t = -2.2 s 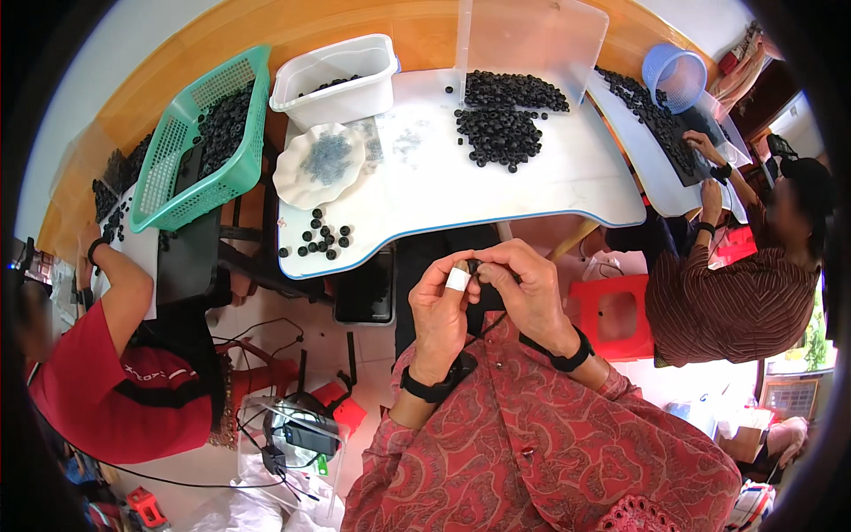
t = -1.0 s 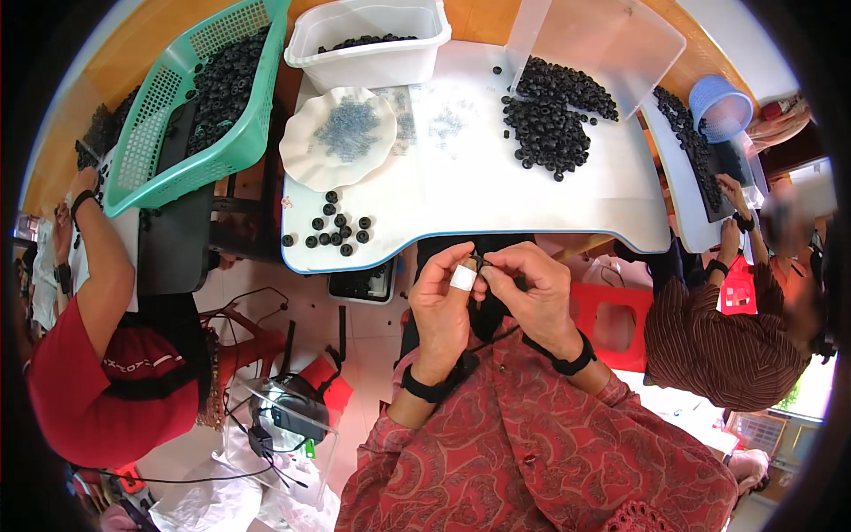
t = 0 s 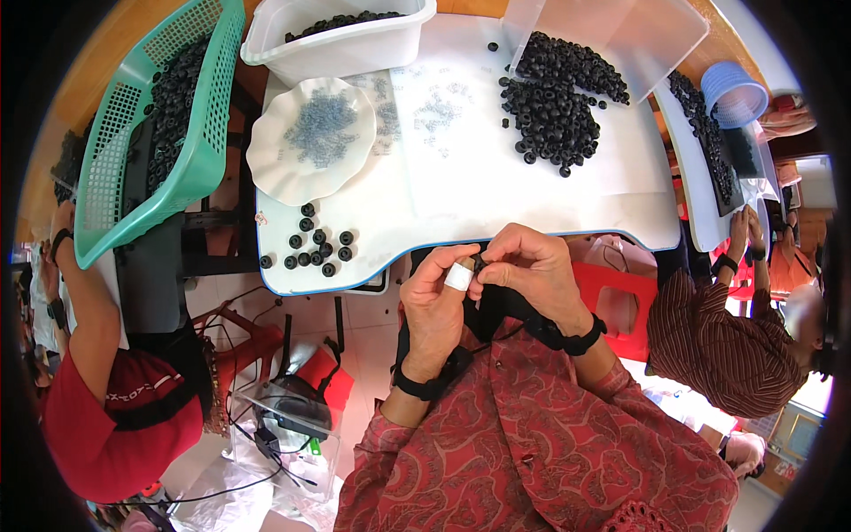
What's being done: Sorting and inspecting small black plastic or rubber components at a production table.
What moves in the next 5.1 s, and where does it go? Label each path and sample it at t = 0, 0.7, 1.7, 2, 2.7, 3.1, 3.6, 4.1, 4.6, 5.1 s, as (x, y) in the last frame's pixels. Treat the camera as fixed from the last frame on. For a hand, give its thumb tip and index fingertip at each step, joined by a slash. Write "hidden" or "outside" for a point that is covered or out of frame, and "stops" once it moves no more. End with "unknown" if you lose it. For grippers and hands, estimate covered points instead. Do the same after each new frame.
black toy wheel: (477, 262) (473, 259) (477, 255) (479, 255) (483, 258) (488, 263) (486, 262) (485, 273) (489, 277) (487, 281)
left hand: (466, 264)/(472, 248) (460, 258)/(453, 237) (468, 253)/(449, 218) (473, 257)/(469, 223) (505, 288)/(477, 224) (505, 287)/(483, 230) (485, 279)/(485, 237) (483, 282)/(490, 255) (485, 290)/(487, 264) (485, 289)/(487, 269)
right hand: (487, 268)/(490, 263) (479, 272)/(468, 240) (476, 272)/(470, 243) (474, 274)/(471, 242) (481, 273)/(477, 254) (487, 272)/(483, 255) (495, 269)/(484, 246) (500, 272)/(481, 262) (516, 266)/(488, 266) (505, 274)/(494, 276)

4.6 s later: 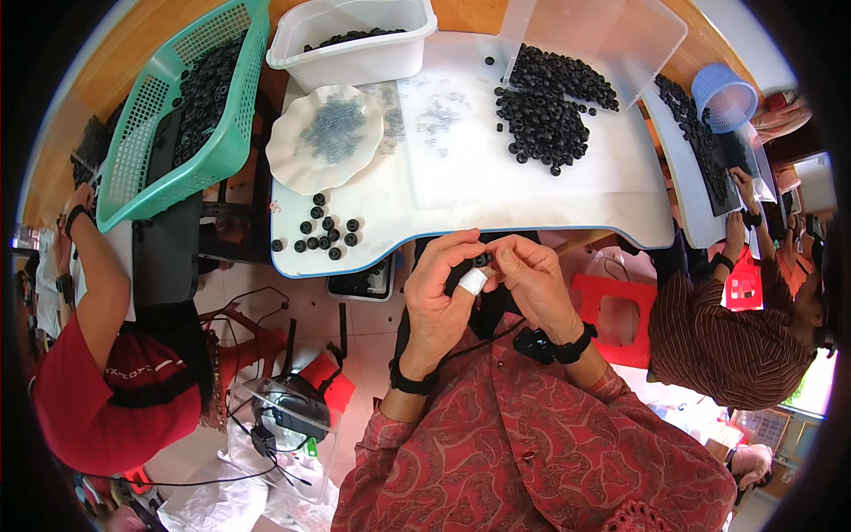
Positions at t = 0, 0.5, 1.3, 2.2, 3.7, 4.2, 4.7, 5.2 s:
left hand: (479, 271)/(480, 246) (480, 272)/(480, 251) (471, 269)/(468, 239) (478, 253)/(483, 235) (423, 172)/(416, 156) (422, 175)/(415, 155) (424, 171)/(424, 155) (424, 167)/(422, 155)
right hand: (507, 248)/(482, 250) (497, 257)/(488, 260) (489, 252)/(478, 257) (498, 247)/(494, 253) (506, 232)/(506, 235) (508, 227)/(511, 230) (499, 224)/(502, 224) (494, 227)/(500, 228)

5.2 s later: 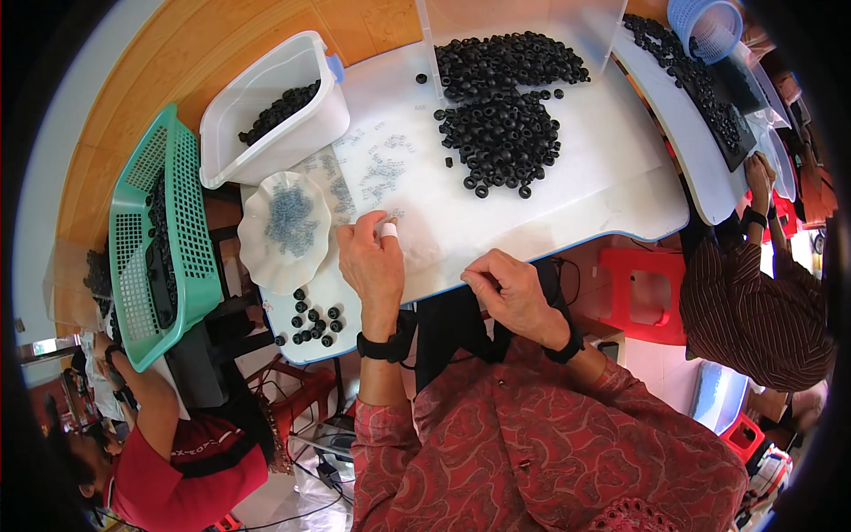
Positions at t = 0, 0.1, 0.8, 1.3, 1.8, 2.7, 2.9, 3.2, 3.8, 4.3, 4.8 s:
black toy wheel: (481, 192) (481, 192) (481, 192) (481, 192) (481, 192) (481, 192) (478, 201) (478, 213) (478, 217) (469, 262) (464, 269)
tiny clear plastic insert: (392, 219) (394, 220) (433, 244) (466, 266) hidden hidden hidden hidden hidden (455, 260) (457, 266)
left hand: (387, 227)/(382, 215) (387, 227)/(382, 218) (434, 267)/(436, 258) (459, 264)/(466, 260) (450, 264)/(456, 260) (452, 267)/(458, 260) (452, 267)/(458, 260) (452, 267)/(459, 260) (448, 263)/(458, 259) stops
right hand: (469, 276)/(476, 276) (469, 277)/(476, 276) (476, 269)/(472, 257) (477, 270)/(475, 261) (488, 245)/(480, 224) (506, 203)/(497, 193) (500, 208)/(490, 200) (502, 217)/(492, 211) (486, 225)/(481, 209) (479, 271)/(476, 253) (475, 278)/(472, 259)

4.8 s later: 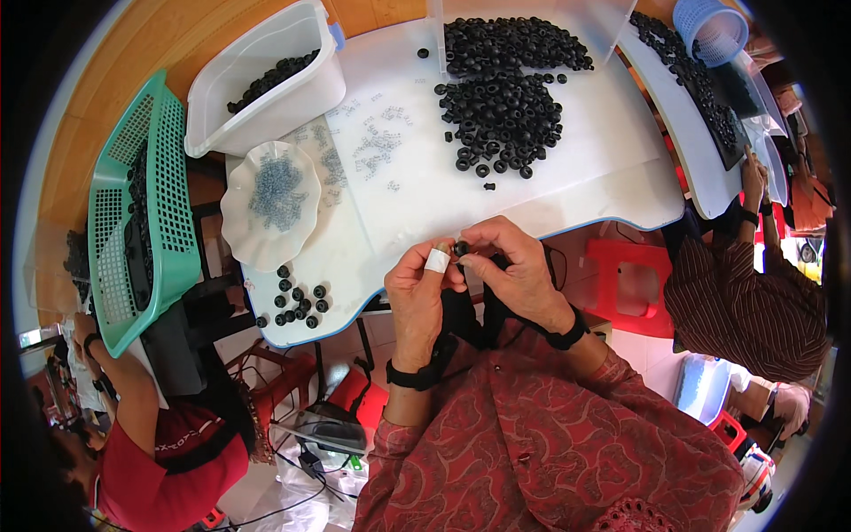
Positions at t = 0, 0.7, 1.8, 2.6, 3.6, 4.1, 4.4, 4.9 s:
black toy wheel: (461, 247) (461, 252) (458, 265) (464, 255) stops
left hand: (440, 247)/(452, 241) (448, 258)/(451, 247) (445, 258)/(447, 242) (454, 262)/(456, 240) (459, 265)/(462, 243) stops
right hand: (471, 258)/(470, 237) (470, 264)/(467, 242) (465, 276)/(459, 247) (475, 265)/(476, 248) (478, 263)/(480, 257) (479, 261)/(476, 253) (477, 258)/(481, 250) (480, 257)/(484, 251)

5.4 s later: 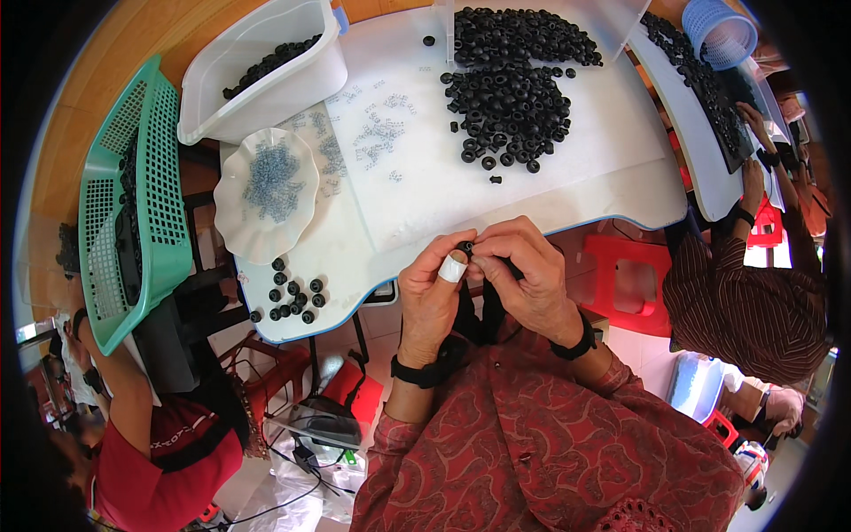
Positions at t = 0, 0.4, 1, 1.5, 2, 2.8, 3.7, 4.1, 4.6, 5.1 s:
black toy wheel: (464, 249) (464, 249) (461, 247) (457, 245) (468, 247) (494, 236) (512, 214) (481, 229) (464, 232) (477, 229)
small black hub plug: (496, 180) (496, 180) (496, 180) (494, 181) (478, 232) (511, 220) (549, 198) (519, 214) (479, 227) (484, 224)
left hand: (461, 253)/(469, 231) (460, 254)/(469, 232) (456, 249)/(461, 230) (448, 248)/(458, 231) (458, 250)/(467, 226) (484, 237)/(496, 219) (498, 213)/(511, 199) (468, 230)/(480, 215) (450, 232)/(465, 216) (461, 230)/(475, 212)
right hand: (485, 254)/(482, 250) (480, 258)/(482, 251) (503, 213)/(501, 201) (503, 186)/(509, 178) (487, 239)/(490, 229) (519, 225)/(510, 208) (552, 208)/(546, 196) (526, 220)/(515, 200) (489, 235)/(483, 219) (492, 233)/(486, 219)

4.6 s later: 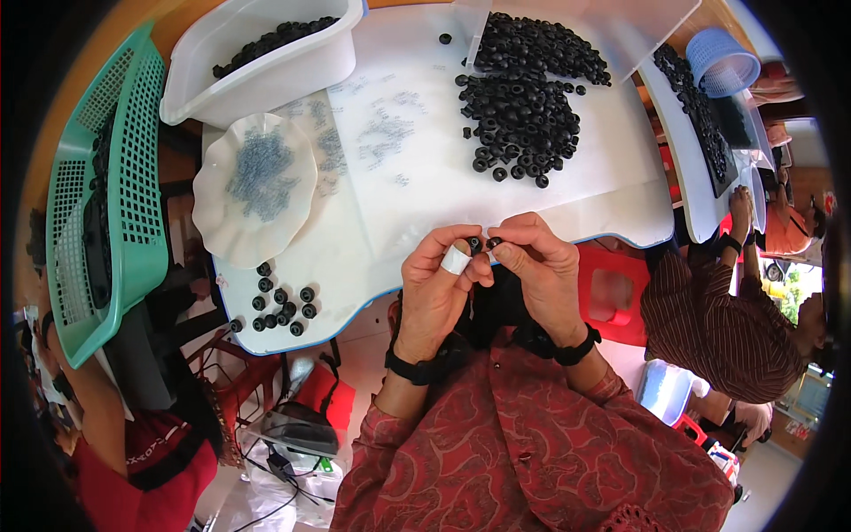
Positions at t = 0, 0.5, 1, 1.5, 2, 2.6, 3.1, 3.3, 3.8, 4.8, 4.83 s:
black toy wheel: (473, 245) (486, 242) (491, 244) (492, 248) (491, 247) (489, 246) (488, 246) (488, 246) (492, 253) (492, 263) (492, 263)
small black hub plug: (493, 242) (498, 240) (501, 242) (502, 246) (502, 247) (502, 243) (499, 243) (498, 244) (500, 252) (500, 259) (500, 259)
left hand: (459, 244)/(474, 228) (471, 242)/(484, 224) (478, 242)/(488, 226) (479, 252)/(489, 230) (479, 248)/(486, 233) (471, 249)/(481, 231) (474, 250)/(481, 231) (474, 252)/(480, 232) (478, 260)/(485, 243) (487, 274)/(494, 245) (488, 276)/(496, 246)
right hand: (498, 249)/(494, 233) (502, 248)/(498, 233) (503, 250)/(501, 232) (503, 254)/(502, 235) (506, 252)/(501, 234) (508, 249)/(501, 235) (505, 247)/(498, 234) (503, 249)/(497, 233) (503, 255)/(499, 240) (505, 262)/(498, 252) (505, 263)/(498, 253)

